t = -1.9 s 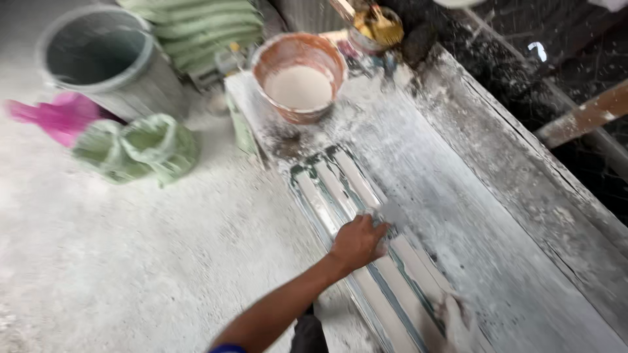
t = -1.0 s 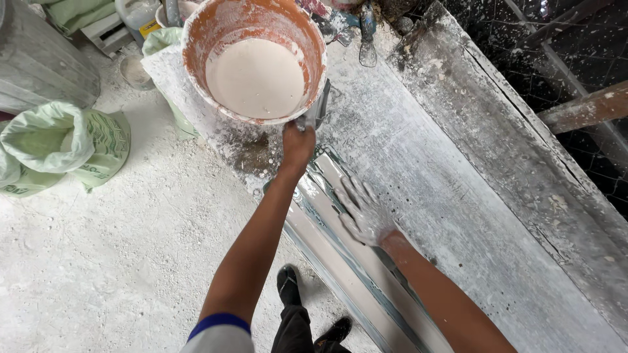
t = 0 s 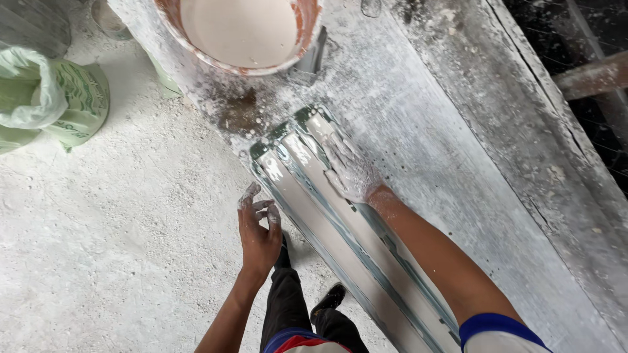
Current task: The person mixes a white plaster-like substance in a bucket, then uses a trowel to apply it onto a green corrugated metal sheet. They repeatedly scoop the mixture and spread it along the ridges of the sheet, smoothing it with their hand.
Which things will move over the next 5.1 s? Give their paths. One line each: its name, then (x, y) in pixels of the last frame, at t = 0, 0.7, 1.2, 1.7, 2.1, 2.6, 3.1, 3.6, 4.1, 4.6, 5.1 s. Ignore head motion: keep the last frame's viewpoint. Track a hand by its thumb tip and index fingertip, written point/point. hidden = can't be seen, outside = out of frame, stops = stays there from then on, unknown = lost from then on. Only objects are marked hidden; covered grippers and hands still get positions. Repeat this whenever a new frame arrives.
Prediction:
left hand: (274, 209)/(258, 190) outside outside outside outside outside outside outside outside outside outside
right hand: (327, 174)/(327, 142) (462, 342)/(463, 315) outside outside outside outside outside outside outside outside (437, 343)/(457, 322)

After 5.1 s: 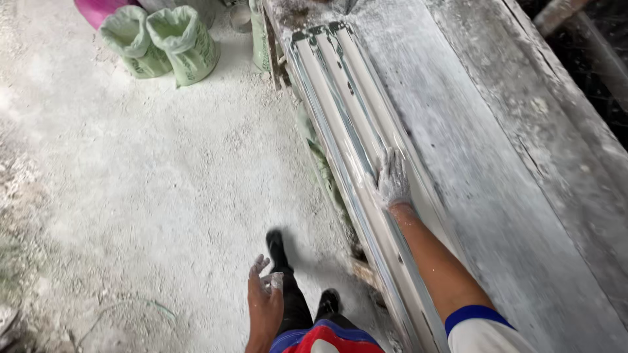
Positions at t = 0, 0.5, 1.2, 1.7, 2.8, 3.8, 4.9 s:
left hand: (279, 274)/(261, 258) (258, 154)/(252, 145) (269, 137)/(266, 130) (272, 138)/(269, 127) outside/(335, 352) outside outside
right hand: (370, 171)/(388, 145) (316, 68)/(331, 44) (339, 54)/(336, 62) (319, 96)/(327, 74) (417, 351)/(425, 319) outside outside

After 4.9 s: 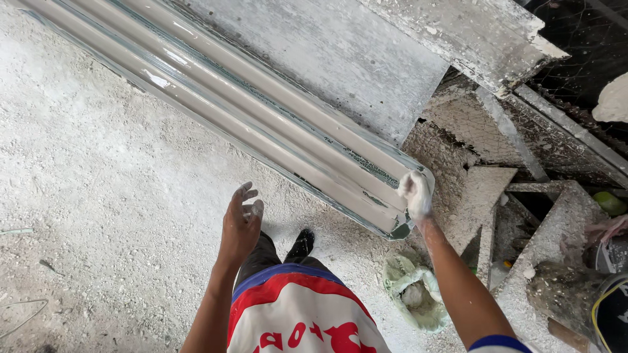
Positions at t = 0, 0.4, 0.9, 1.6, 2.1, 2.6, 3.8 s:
left hand: (259, 203)/(248, 184) (241, 212)/(229, 195) (189, 217)/(176, 201) outside outside outside outside
right hand: (410, 174)/(402, 166) (371, 209)/(385, 179) (304, 180)/(304, 147) (132, 50)/(118, 7) outside outside outside

